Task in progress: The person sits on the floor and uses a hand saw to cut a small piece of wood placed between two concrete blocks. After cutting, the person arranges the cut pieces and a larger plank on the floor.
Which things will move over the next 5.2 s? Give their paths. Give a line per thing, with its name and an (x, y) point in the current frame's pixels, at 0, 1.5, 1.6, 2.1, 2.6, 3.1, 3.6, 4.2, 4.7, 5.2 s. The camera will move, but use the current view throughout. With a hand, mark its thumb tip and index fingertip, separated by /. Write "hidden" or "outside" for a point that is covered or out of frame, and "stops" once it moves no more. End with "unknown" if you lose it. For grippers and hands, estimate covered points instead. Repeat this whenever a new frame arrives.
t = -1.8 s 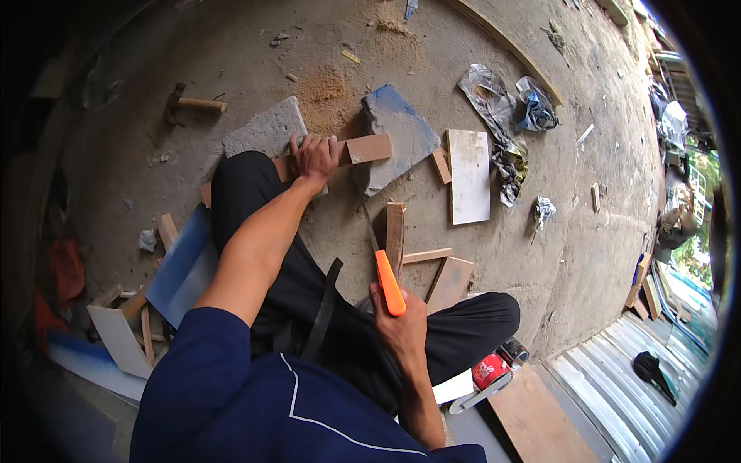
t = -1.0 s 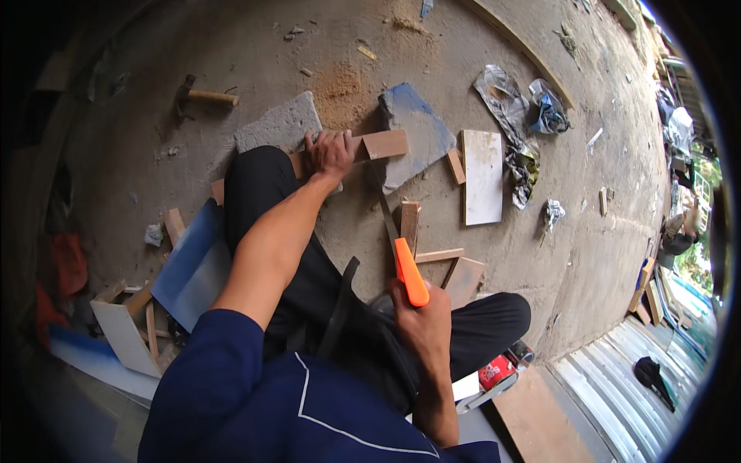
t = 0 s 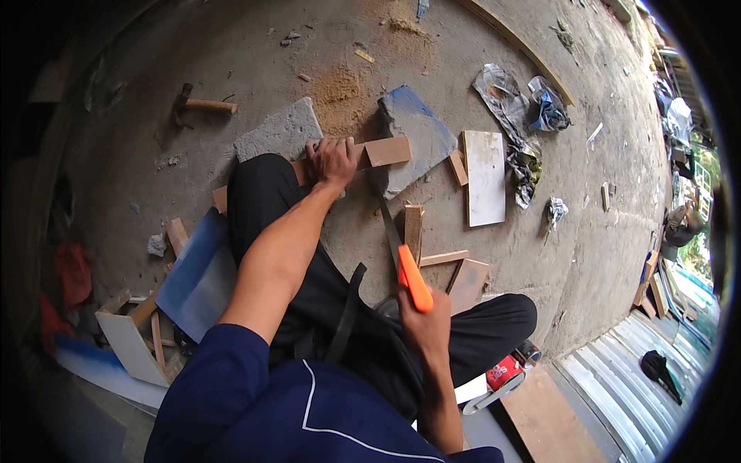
hand saw with orange handle: (399, 242) (418, 246) (434, 256) (483, 225) (414, 204) (312, 205) (281, 205) (343, 170) (346, 180) (356, 185)
long light wooden plank: (300, 172) (298, 174) (298, 174) (302, 162) (264, 205) (233, 280) (233, 329) (246, 318) (258, 298) (260, 285)
left hand: (349, 143)/(344, 152) (344, 139)/(340, 149) (348, 140)/(341, 145) (366, 164)/(364, 156) (294, 125)/(285, 121) (173, 237)/(172, 223) (146, 332)/(145, 312) (161, 317)/(161, 303) (183, 309)/(180, 300) (181, 292)/(180, 282)
right hand: (400, 283)/(406, 290) (423, 303)/(428, 304) (436, 314)/(442, 313) (475, 263)/(479, 267) (413, 220)/(423, 218) (321, 240)/(329, 218) (288, 257)/(275, 223) (321, 209)/(320, 188) (317, 233)/(300, 209) (344, 231)/(326, 211)

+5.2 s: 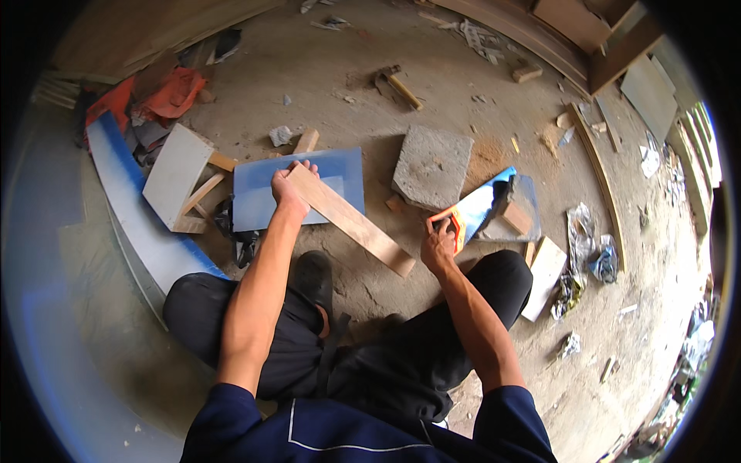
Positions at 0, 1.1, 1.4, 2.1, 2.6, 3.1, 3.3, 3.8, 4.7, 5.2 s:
hand saw with orange handle: (469, 213) (547, 252) (531, 290) (512, 292) stops
long light wooden plank: (351, 221) (437, 213) (427, 206) (438, 192) (440, 174) (451, 191) (457, 213) (471, 163) (435, 175) (408, 199)
square grey concrete block: (433, 167) (433, 167) (433, 167) (433, 167) (433, 167) (433, 167) (432, 169) (457, 114) (465, 114) (465, 114)
left hand: (290, 169)/(298, 162) (387, 143)/(404, 144) (365, 141)/(382, 139) (358, 139)/(374, 133) (373, 137)/(388, 131) (372, 161)/(375, 172) (404, 177)/(391, 186) (415, 132)/(412, 137) (255, 209)/(241, 233) (254, 207)/(259, 215)
right hand: (431, 243)/(429, 220) (519, 299)/(521, 269) (501, 322)/(508, 298) (520, 227)/(521, 235) (489, 177)/(505, 163) (438, 206)/(459, 199) (446, 200)/(468, 212) (462, 163)/(465, 165) (423, 175)/(443, 169) (388, 202)/(402, 192)

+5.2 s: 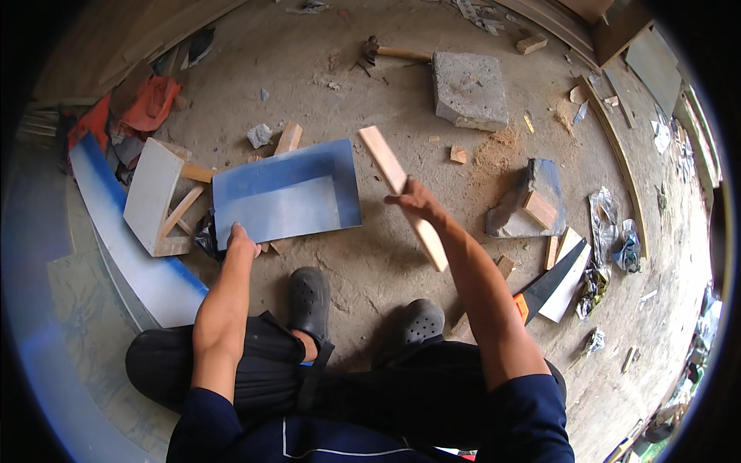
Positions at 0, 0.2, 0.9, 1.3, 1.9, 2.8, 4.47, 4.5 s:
long light wooden plank: (404, 194) (363, 205) (403, 124) (510, 156) (512, 165) (481, 224) (429, 203) (433, 204)
blue painted rectangular board: (287, 192) (277, 198) (292, 142) (393, 155) (399, 156) (390, 174) (405, 158) (405, 158)
short brown wooden block: hidden hidden (293, 225) (293, 225) (293, 225) (293, 225) (346, 228) (352, 232)
left hand: (233, 221)/(240, 229) (222, 225)/(229, 229) (221, 128)/(221, 127) (333, 97)/(327, 103) (334, 93)/(296, 102) (322, 170)/(312, 168) (373, 223)/(357, 192) (379, 228)/(363, 195)
right hand: (381, 201)/(396, 186) (350, 209)/(352, 196) (383, 134)/(402, 115) (494, 155)/(508, 142) (498, 159)/(515, 151) (476, 222)/(476, 215) (408, 198)/(438, 186) (414, 200)/(442, 187)

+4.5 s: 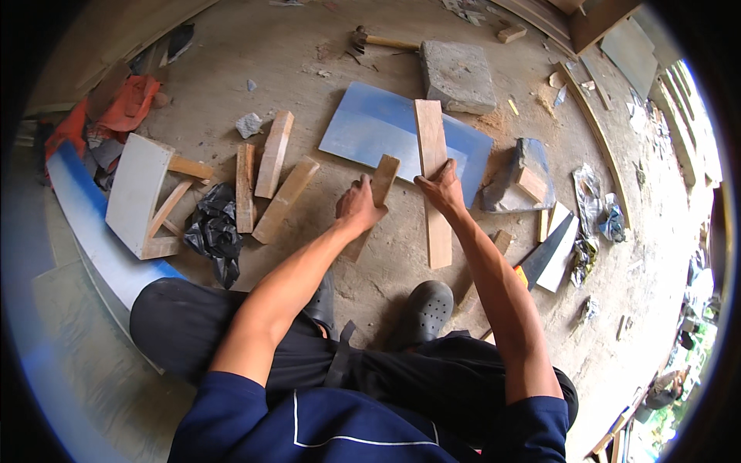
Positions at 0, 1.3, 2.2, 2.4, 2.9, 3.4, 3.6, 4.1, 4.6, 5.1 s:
long light wooden plank: (435, 183) (443, 229) (430, 228) (424, 230) (441, 232) (406, 226) (422, 233) (420, 237) (397, 237) (438, 241)
short brown wooden block: (372, 207) (416, 252) (419, 251) (419, 253) (392, 234) (392, 234) (392, 234) (392, 234) (375, 248) (416, 251)
short brown wooden block: (285, 200) (340, 188) (363, 209) (349, 206) (344, 209) (358, 221) (366, 226) (364, 225) (365, 217) (326, 204)
left hand: (383, 210)/(365, 178) (363, 191)/(349, 164) (366, 208)/(353, 183) (347, 198)/(340, 183) (341, 195)/(330, 180) (349, 206)/(347, 194) (366, 221)/(359, 204) (369, 228)/(356, 205) (369, 224)/(358, 199) (335, 207)/(321, 187)
right hand: (418, 180)/(443, 167) (428, 224)/(457, 214) (416, 222)/(441, 214) (411, 226)/(437, 217) (426, 221)/(445, 218) (393, 217)/(416, 212) (408, 221)/(427, 218) (403, 214)/(424, 219) (381, 223)/(409, 223) (424, 227)/(452, 227)

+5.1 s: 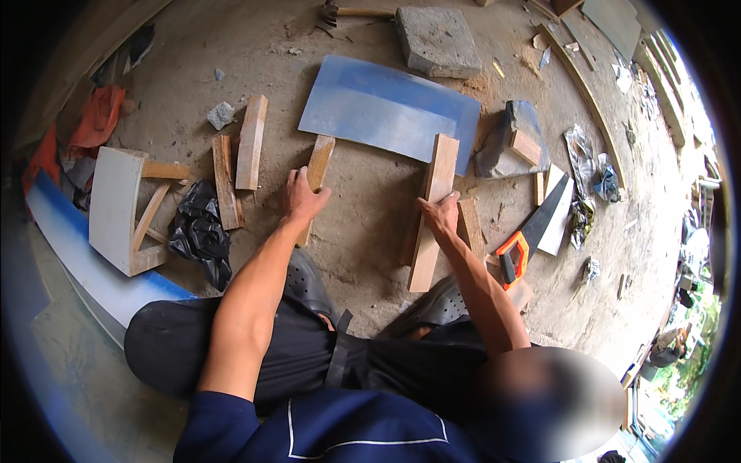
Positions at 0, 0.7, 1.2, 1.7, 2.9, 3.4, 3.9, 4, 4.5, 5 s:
long light wooden plank: (434, 213) (439, 215) (432, 214) (434, 215) (493, 201) (475, 209) (485, 217) stops
short brown wooden block: (413, 227) (415, 223) (409, 217) (404, 228) (415, 216) (415, 191) (402, 180) (399, 174) (428, 170) (432, 198)
short brown wooden block: (313, 188) (306, 180) (293, 180) (309, 185) (313, 184) (313, 184) (313, 184) (313, 184) (313, 184) (313, 178)
left hand: (322, 188)/(306, 169) (317, 184)/(296, 164) (293, 174)/(282, 163) (307, 182)/(297, 168) (426, 217)/(408, 177) (415, 209)/(410, 168) (401, 152)/(390, 150) (394, 143)/(393, 149) (397, 153)/(399, 168) (329, 155)/(307, 151)
right hand: (418, 199)/(446, 197) (422, 203)/(451, 196) (424, 202)/(442, 197) (416, 200)/(447, 197) (476, 188)/(492, 180) (463, 216)/(483, 194) (456, 185)/(467, 168) (450, 183)/(455, 163) (421, 183)/(441, 158) (446, 182)/(454, 158)

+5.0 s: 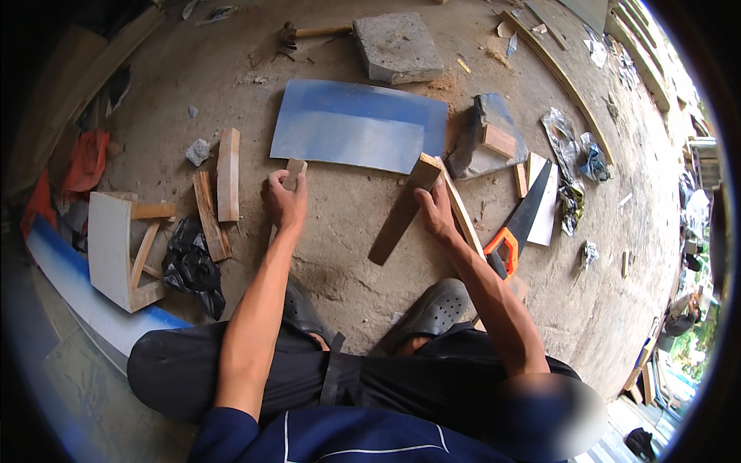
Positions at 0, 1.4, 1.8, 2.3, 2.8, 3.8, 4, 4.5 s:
short brown wooden block: (405, 208) (407, 229) stops
short brown wooden block: (288, 203) (295, 199) (293, 191) (291, 185) (311, 199) (343, 199) (334, 215) (299, 212)
left hand: (302, 178)/(282, 177) (282, 178)/(296, 185) (269, 172)/(281, 172) (266, 177)/(272, 192) (291, 189)/(304, 194) (313, 185)/(308, 197) (333, 177)/(319, 171) (315, 177)/(297, 171)
right hand: (418, 190)/(425, 164) (412, 200)/(424, 189) (408, 198)/(424, 179) (351, 198)/(355, 182) (365, 181)/(368, 177) (339, 185)/(355, 179) (326, 202)/(344, 193) (406, 214)/(437, 199)

